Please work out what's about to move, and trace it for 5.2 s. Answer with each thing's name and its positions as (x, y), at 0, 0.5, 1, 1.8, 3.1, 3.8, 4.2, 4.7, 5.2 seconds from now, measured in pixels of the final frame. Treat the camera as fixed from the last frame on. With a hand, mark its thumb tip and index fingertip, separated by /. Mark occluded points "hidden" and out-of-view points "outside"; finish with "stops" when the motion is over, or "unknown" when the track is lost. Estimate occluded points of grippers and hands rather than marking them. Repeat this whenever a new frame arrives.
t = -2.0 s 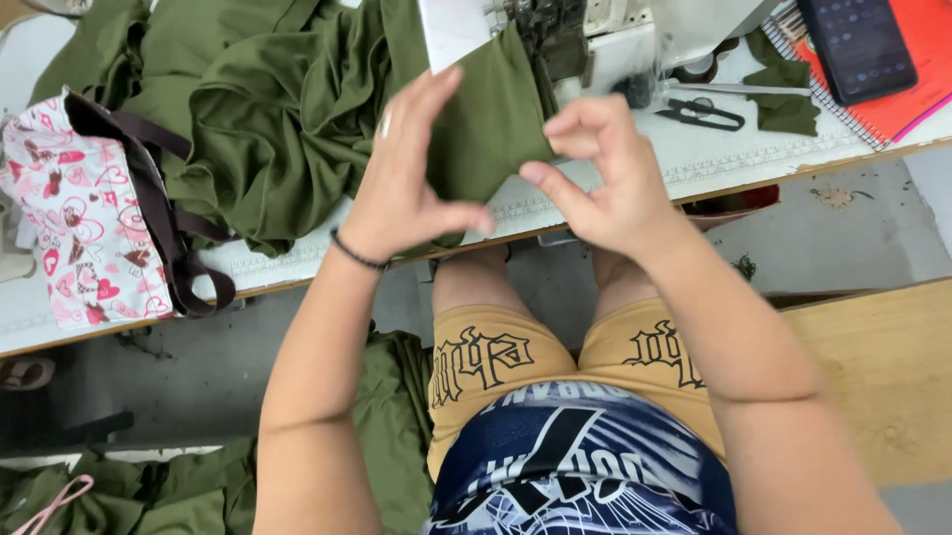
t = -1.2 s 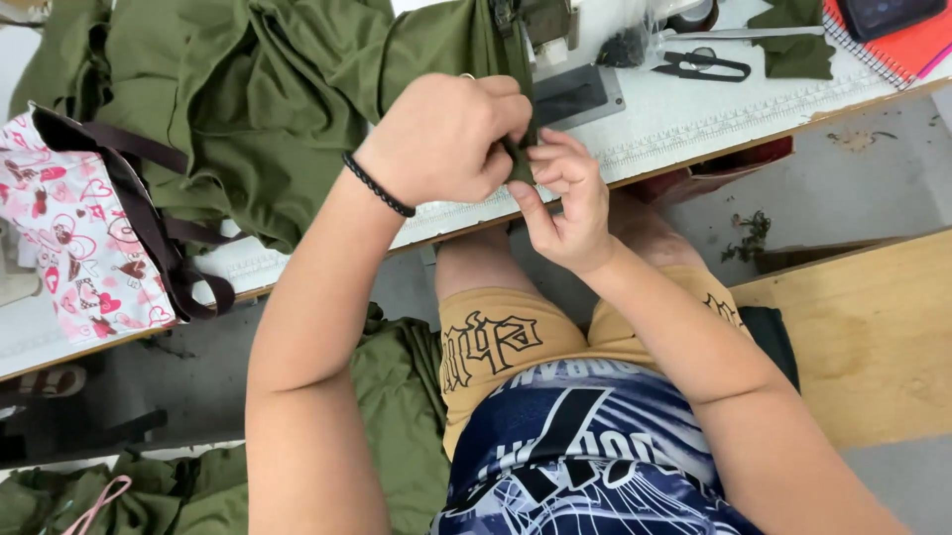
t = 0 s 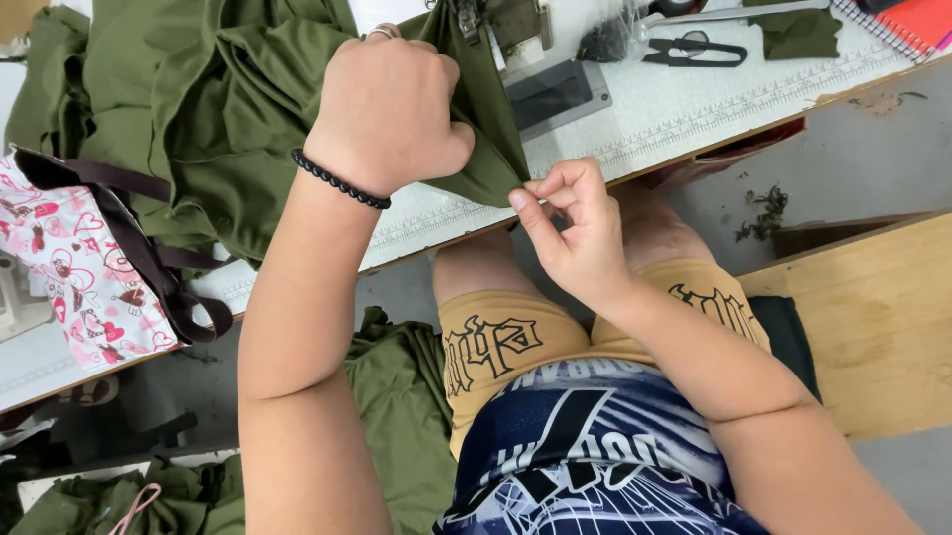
olive green garment: (268, 111) (216, 111) (247, 120) (227, 109) (217, 110) (215, 102) (231, 91) (242, 79) (227, 128)
left hand: (441, 127)/(421, 115) (446, 118)/(469, 107) (464, 115)/(458, 94) (440, 89)/(448, 78) (434, 111)/(430, 98) (437, 90)/(460, 59) (454, 88)/(460, 76) (416, 76)/(443, 37) (415, 79)/(417, 80)
right hand: (518, 200)/(548, 191) (490, 185)/(516, 149) (486, 168)/(514, 132) (513, 154)/(529, 151) (490, 155)/(504, 144) (496, 163)/(511, 179) (482, 187)/(520, 160) (508, 191)/(523, 174) (513, 153)/(520, 131)

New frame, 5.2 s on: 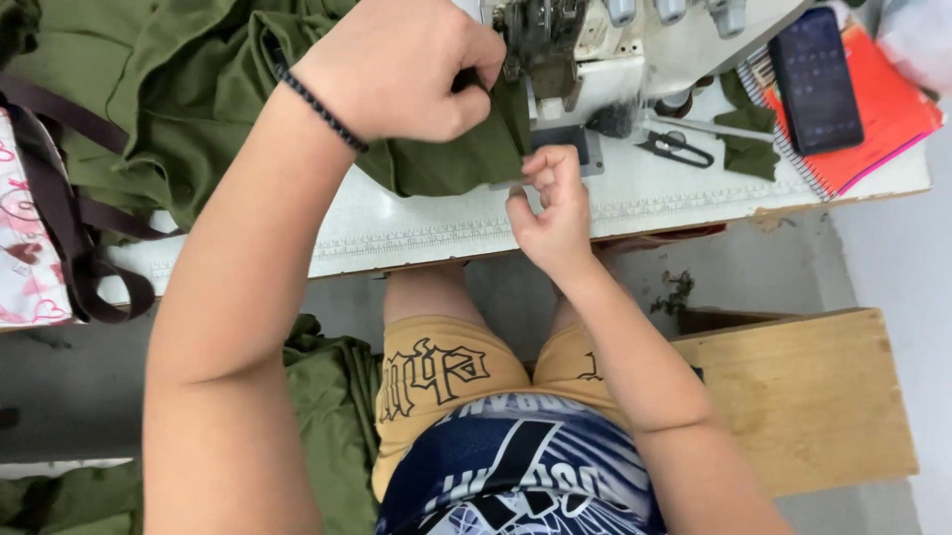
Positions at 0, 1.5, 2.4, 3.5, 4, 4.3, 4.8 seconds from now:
olive green garment: (245, 89) (284, 86) (293, 93) (278, 136) (243, 148) (237, 152) (253, 151)
black thread snips: (677, 150) (677, 150) (677, 150) (656, 152) (675, 122) (644, 149) (602, 185)
left hand: (463, 102)/(462, 102) (495, 211)/(488, 216) (512, 143)/(517, 140) (489, 112)/(497, 103) (444, 105)/(433, 101) (442, 116)/(433, 116) (457, 221)/(448, 229)
right hand: (518, 192)/(532, 175) (539, 180)/(545, 132) (521, 116)/(562, 87) (642, 148)/(656, 138) (664, 143)/(665, 108) (492, 73)/(501, 49) (571, 179)/(588, 168)

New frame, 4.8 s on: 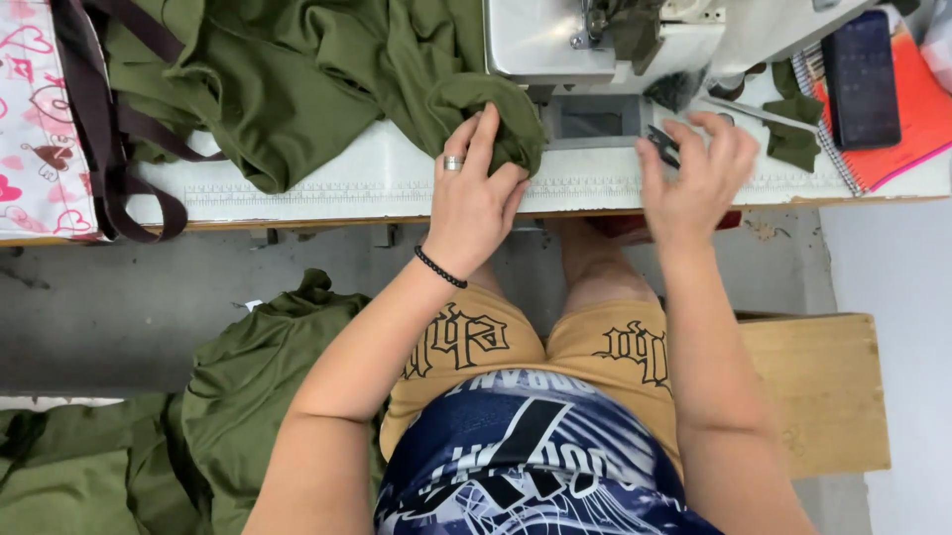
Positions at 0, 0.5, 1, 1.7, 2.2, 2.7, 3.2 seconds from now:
olive green garment: (327, 74) (336, 84) (360, 83) (370, 95) (391, 117) (431, 332) (447, 359)
left hand: (520, 171)/(510, 177) (488, 180)/(502, 121) (498, 141)/(484, 160) (486, 172)/(479, 140) (157, 163)/(136, 148) outside/(14, 442) (223, 492)/(192, 446)
right hand: (636, 138)/(657, 127) (543, 184)/(543, 185) (594, 148)/(576, 151) (614, 145)/(618, 138) (679, 209)/(684, 197) (840, 300)/(821, 301) (649, 288)/(641, 232)

